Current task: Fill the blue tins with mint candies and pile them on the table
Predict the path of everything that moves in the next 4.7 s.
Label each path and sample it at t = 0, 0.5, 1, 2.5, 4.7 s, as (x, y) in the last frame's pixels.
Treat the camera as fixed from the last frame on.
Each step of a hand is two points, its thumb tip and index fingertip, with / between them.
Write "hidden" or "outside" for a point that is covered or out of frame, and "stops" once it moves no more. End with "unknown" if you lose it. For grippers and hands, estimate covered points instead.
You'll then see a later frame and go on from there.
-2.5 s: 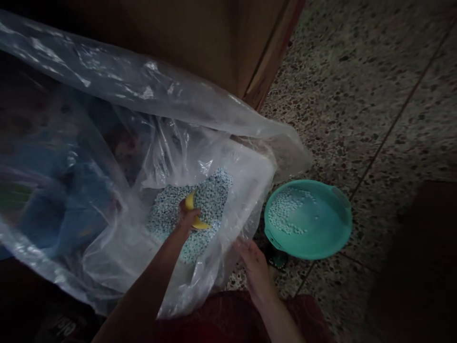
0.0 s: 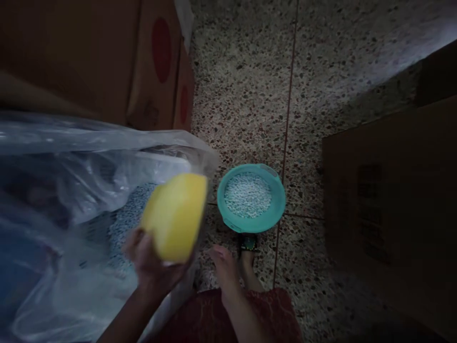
yellow plastic bowl: (174, 217) (144, 234) (167, 206) (154, 268) (172, 197)
left hand: (191, 245)/(158, 227) (159, 224)/(139, 224) (165, 210)/(162, 197) (114, 281)/(138, 243) (164, 194)/(166, 187)
right hand: (210, 247)/(212, 246) (199, 249)/(201, 246) (197, 243)/(201, 242) unknown

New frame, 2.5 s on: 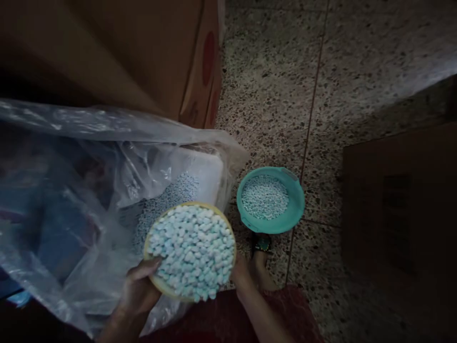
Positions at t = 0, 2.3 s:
yellow plastic bowl: (190, 251) (193, 191)
left hand: (159, 258)/(174, 227) (186, 187)/(188, 181)

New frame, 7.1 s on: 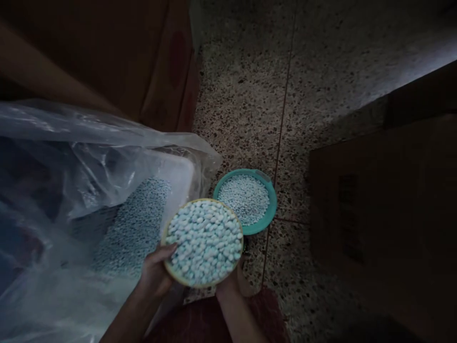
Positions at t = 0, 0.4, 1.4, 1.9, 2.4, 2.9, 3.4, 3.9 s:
yellow plastic bowl: (203, 242) (231, 211) (234, 205) (235, 205) (230, 201) (181, 216) (146, 222) (155, 211)
left hand: (178, 243)/(184, 223) (230, 209)/(216, 198) (250, 208)/(222, 196) (250, 211)/(222, 196) (247, 213)/(222, 192) (173, 221)/(153, 200) (155, 227)/(132, 222) (143, 221)/(144, 205)

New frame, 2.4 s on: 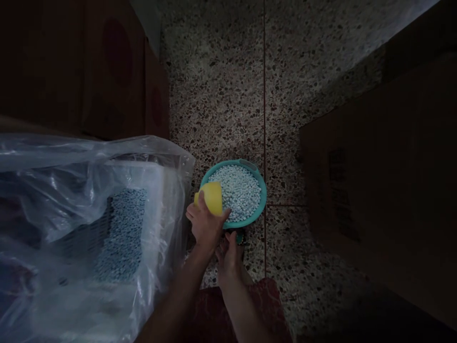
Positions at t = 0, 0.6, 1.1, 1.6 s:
yellow plastic bowl: (210, 199) (150, 227) (135, 232) (141, 220)
left hand: (229, 208)/(200, 191) (135, 236)/(118, 215) (145, 235)/(121, 234) (129, 232)/(130, 216)
right hand: (235, 230)/(226, 229) (226, 231)/(222, 232) (210, 237)/(212, 237) (197, 240)/(203, 239)

